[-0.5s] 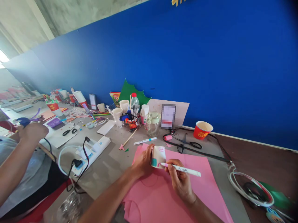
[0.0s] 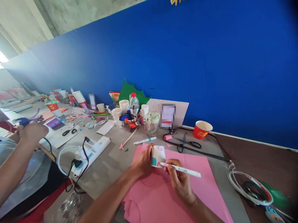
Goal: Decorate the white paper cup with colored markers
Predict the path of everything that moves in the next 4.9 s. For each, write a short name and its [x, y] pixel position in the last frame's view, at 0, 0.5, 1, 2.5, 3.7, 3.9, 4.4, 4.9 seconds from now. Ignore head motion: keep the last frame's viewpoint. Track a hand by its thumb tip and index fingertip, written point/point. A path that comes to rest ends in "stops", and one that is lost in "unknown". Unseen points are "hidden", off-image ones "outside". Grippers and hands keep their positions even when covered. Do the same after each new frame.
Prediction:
right hand: [169, 164]/[166, 165] [171, 162]/[168, 164] [171, 162]/[167, 164] [171, 161]/[168, 165] [168, 165]/[165, 165] [169, 164]/[165, 165] [174, 160]/[169, 164] [173, 160]/[169, 164]

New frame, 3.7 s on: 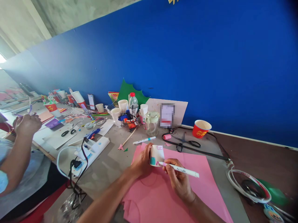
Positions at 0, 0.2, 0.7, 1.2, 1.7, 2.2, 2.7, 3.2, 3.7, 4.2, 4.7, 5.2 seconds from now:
white acrylic marker with pink tip: [179, 169] [179, 169] [183, 164] stops
right hand: [167, 164]/[164, 165] [168, 164]/[164, 164] [173, 159]/[168, 163] stops

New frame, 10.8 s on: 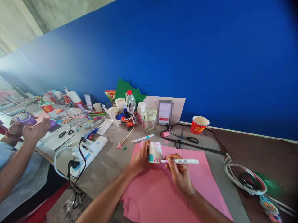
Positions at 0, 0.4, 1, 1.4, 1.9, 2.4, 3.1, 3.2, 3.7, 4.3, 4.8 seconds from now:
white acrylic marker with pink tip: [180, 161] [180, 162] [180, 161] [180, 161] [182, 160] [181, 160] [181, 160] [181, 160] [181, 160] [188, 158] [172, 164]
right hand: [169, 157]/[166, 163] [170, 157]/[166, 162] [169, 157]/[166, 162] [169, 156]/[166, 162] [171, 155]/[168, 161] [170, 155]/[168, 161] [171, 155]/[168, 162] [171, 156]/[168, 162] [170, 155]/[168, 162] [178, 150]/[173, 149] [164, 159]/[163, 151]

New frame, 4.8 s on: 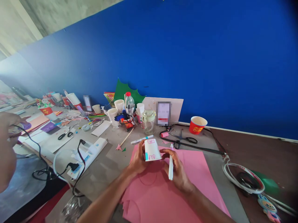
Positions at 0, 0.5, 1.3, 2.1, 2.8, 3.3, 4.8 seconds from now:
white acrylic marker with pink tip: [171, 164] [171, 165] [166, 165] [175, 167] [179, 167] [179, 168] [177, 169]
left hand: [155, 159]/[147, 141] [158, 167]/[150, 140] [157, 164]/[150, 141] [156, 162]/[151, 142] [155, 159]/[151, 142] stops
right hand: [163, 160]/[162, 152] [169, 161]/[163, 159] [168, 162]/[160, 163] [167, 162]/[164, 155] [174, 162]/[164, 159] [170, 161]/[163, 161] [167, 162]/[161, 164]

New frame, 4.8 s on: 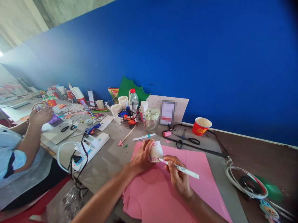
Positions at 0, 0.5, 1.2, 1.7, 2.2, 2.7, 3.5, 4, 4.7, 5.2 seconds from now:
white acrylic marker with pink tip: [179, 168] [178, 167] [179, 168] [181, 166] [182, 165] [182, 164] [181, 165] [182, 165] [182, 164] [184, 162]
right hand: [169, 160]/[163, 162] [169, 161]/[163, 162] [170, 160]/[163, 162] [172, 159]/[165, 161] [174, 157]/[167, 160] [173, 157]/[166, 160] [173, 157]/[166, 160] [173, 157]/[166, 160] [174, 156]/[166, 162] [176, 155]/[169, 157]

